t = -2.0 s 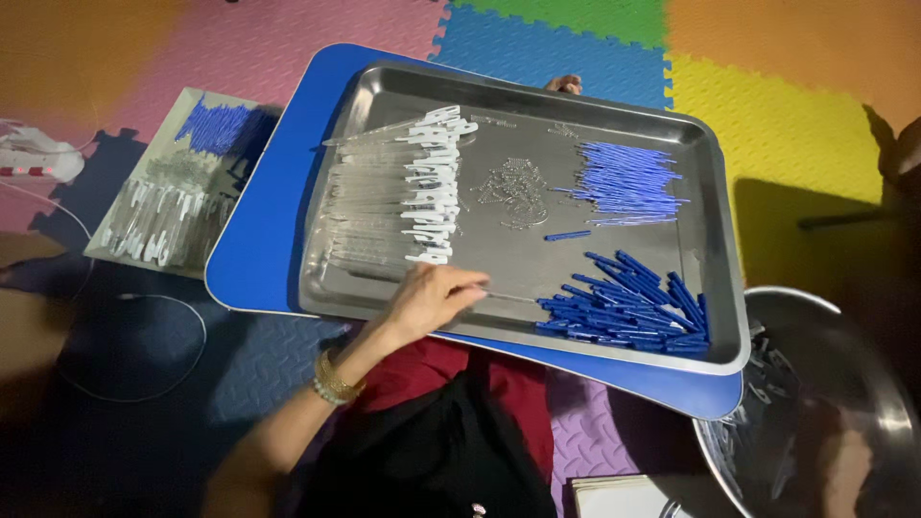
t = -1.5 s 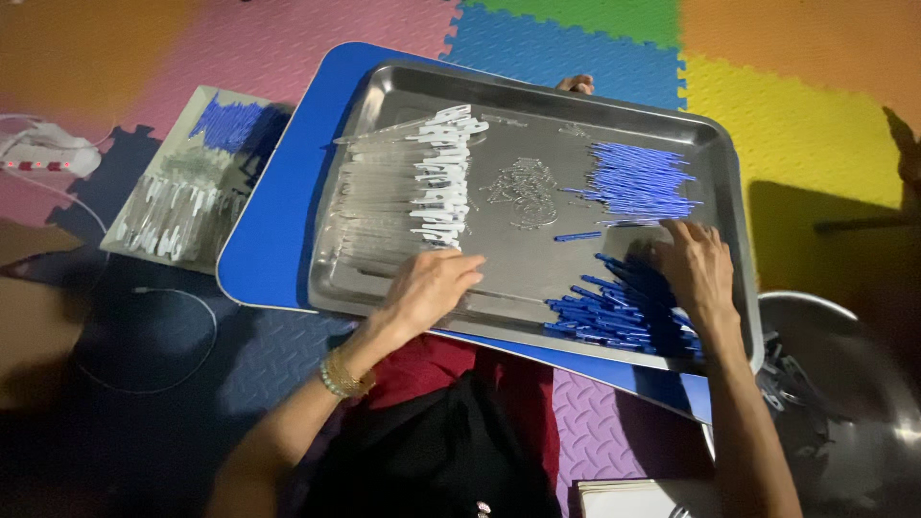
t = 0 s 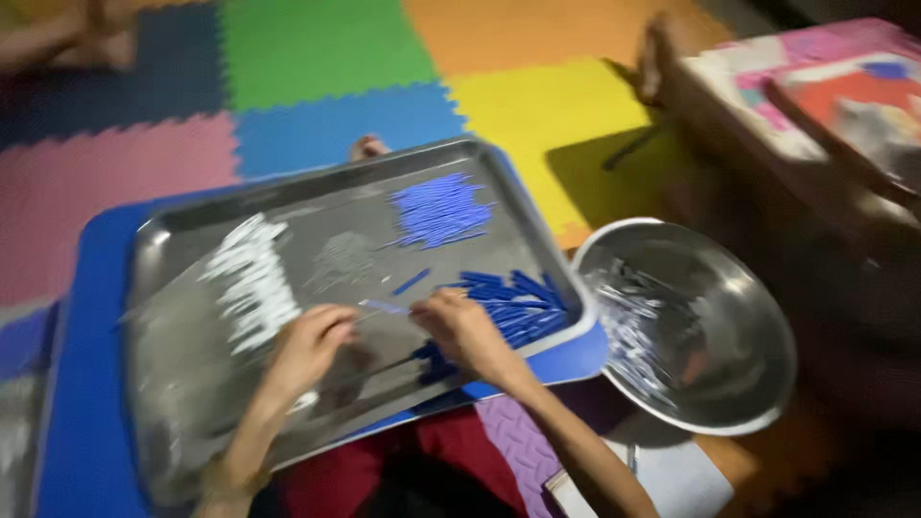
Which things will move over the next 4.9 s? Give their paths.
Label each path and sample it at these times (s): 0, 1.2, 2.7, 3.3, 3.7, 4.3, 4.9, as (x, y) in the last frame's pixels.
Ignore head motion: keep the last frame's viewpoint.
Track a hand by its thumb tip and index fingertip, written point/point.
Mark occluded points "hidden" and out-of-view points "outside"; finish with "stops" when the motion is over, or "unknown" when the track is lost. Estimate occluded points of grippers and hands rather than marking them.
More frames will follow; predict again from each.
thin blue ink refill: (386, 307) (513, 265) (492, 295) (487, 303) (474, 312) (436, 328) (404, 334)
small metal spring: hidden (503, 285) (478, 275) (484, 286) (477, 299) (446, 320) hidden
left hand: (351, 328)/(358, 315) (502, 291)/(507, 278) (470, 270)/(472, 261) (476, 281)/(481, 272) (466, 302)/(476, 291) (395, 341)/(403, 330) (388, 332)/(393, 320)
right hand: (415, 319)/(412, 312) (512, 284)/(513, 295) (524, 312)/(518, 304) (527, 319)/(521, 310) (513, 323)/(509, 315) (489, 339)/(469, 327) (453, 331)/(428, 327)

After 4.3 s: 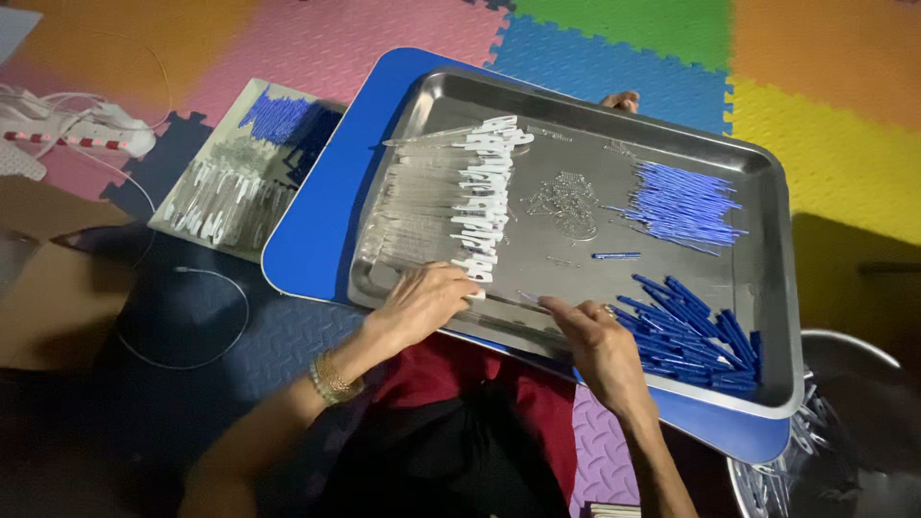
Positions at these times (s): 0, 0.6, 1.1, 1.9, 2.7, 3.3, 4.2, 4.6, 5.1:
thin blue ink refill: (537, 301) (503, 300) (502, 293) hidden hidden hidden hidden hidden hidden
clear pen barrel with white clip: (463, 292) (462, 289) (474, 285) (548, 296) (562, 289) (555, 286) (571, 300) stops
dark blue pen plunger tube: hidden hidden hidden hidden (614, 294) (618, 300) (634, 304) (637, 304) (653, 297)
left hand: (465, 304)/(475, 295) (457, 294)/(464, 284) (472, 289)/(486, 282) (563, 288)/(569, 262) (576, 290)/(585, 268) (584, 293)/(587, 271) (591, 316)/(608, 289) (591, 321)/(608, 291) (597, 314)/(610, 288)
right hand: (563, 324)/(545, 307) (527, 308)/(501, 298) (529, 297)/(518, 294) (650, 280)/(659, 277) (604, 300)/(614, 286) (618, 303)/(614, 293) (660, 318)/(665, 288) (660, 314)/(663, 284) (667, 298)/(673, 273)

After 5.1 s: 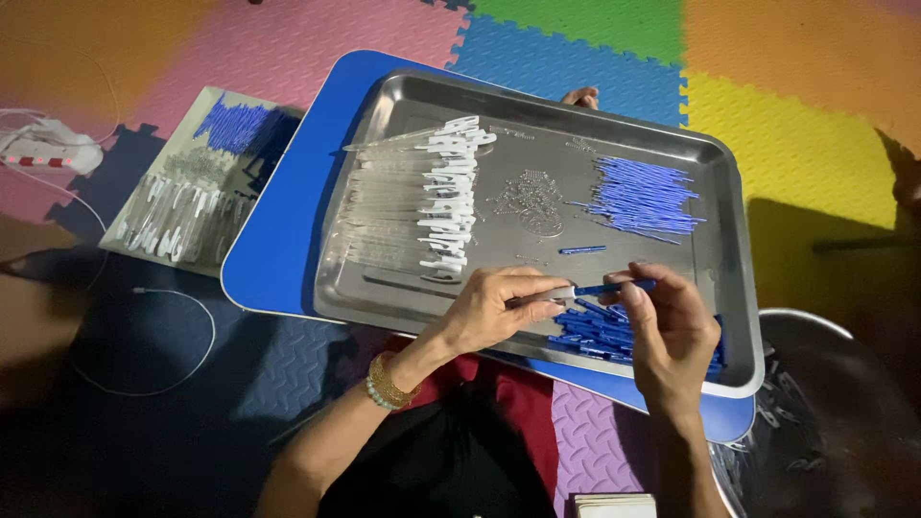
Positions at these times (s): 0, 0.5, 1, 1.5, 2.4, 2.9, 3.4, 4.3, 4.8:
clear pen barrel with white clip: (540, 296) (551, 297) (550, 298) (556, 297) (554, 291) (578, 300) hidden hidden hidden
dark blue pen plunger tube: (613, 288) (624, 285) (622, 282) (620, 282) (588, 285) (606, 292) hidden hidden hidden
left hand: (562, 308)/(573, 281) (568, 307)/(584, 281) (567, 308)/(581, 282) (570, 314)/(585, 287) (568, 306)/(581, 282) (583, 310)/(597, 295) (536, 276)/(545, 259) (564, 264)/(562, 270) (515, 248)/(516, 255)
right hand: (626, 288)/(631, 263) (626, 287)/(639, 265) (627, 280)/(638, 259) (623, 280)/(646, 262) (607, 296)/(598, 283) (633, 302)/(609, 285) outside/(896, 398) (642, 252)/(651, 231) (643, 263)/(646, 242)

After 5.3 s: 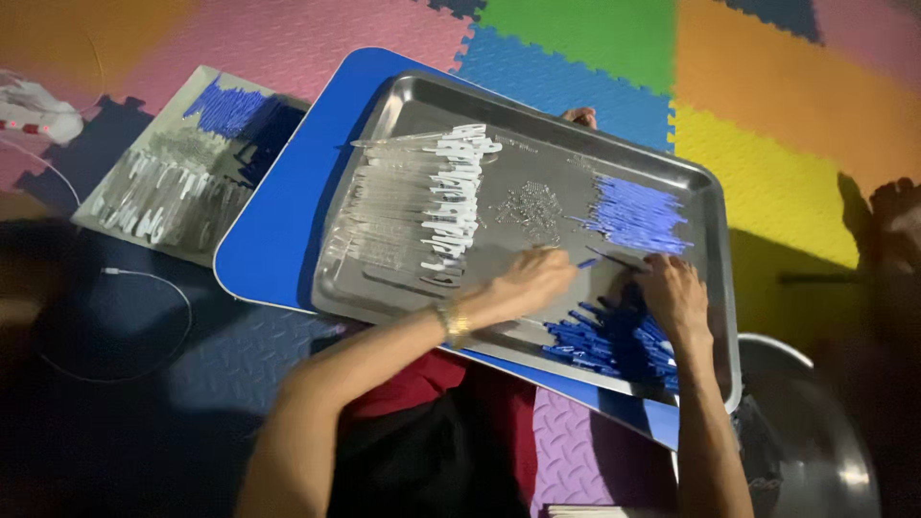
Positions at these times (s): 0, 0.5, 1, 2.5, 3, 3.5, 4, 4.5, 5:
thin blue ink refill: (616, 258) (623, 268) (492, 235) (555, 301) (527, 292) (527, 287) (537, 304) (546, 313) (543, 317)
small metal spring: hidden hidden hidden (574, 312) (556, 315) (569, 303) (586, 312) (585, 318) (591, 326)
left hand: (563, 282)/(562, 281) (566, 270)/(564, 245) (505, 231)/(508, 228) (566, 320)/(568, 301) (550, 318)/(557, 284) (538, 299)/(533, 292) (532, 302)/(540, 298) (537, 313)/(545, 310) (537, 314)/(546, 313)
right hand: (632, 274)/(646, 260) (622, 286)/(625, 272) (539, 279)/(547, 270) (578, 317)/(589, 301) (564, 312)/(570, 302) (567, 305)/(579, 297) (588, 316)/(601, 307) (593, 326)/(601, 315) (600, 330)/(608, 318)

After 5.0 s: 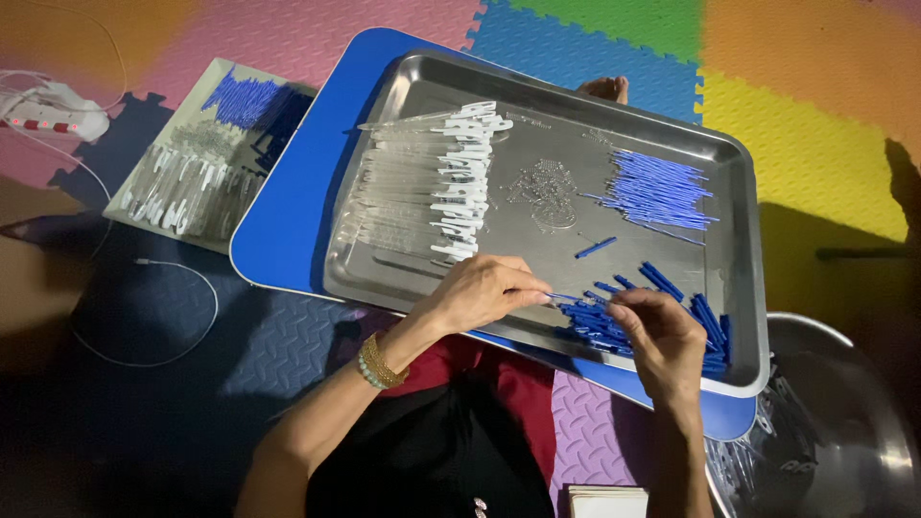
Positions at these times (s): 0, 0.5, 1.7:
thin blue ink refill: (548, 295) (551, 295) (526, 336)
small metal spring: (599, 304) (605, 303) (569, 311)
left hand: (542, 292)/(551, 292) (546, 294)/(554, 293) (559, 329)/(575, 308)
right hand: (608, 308)/(616, 295) (615, 309)/(622, 295) (575, 308)/(581, 299)

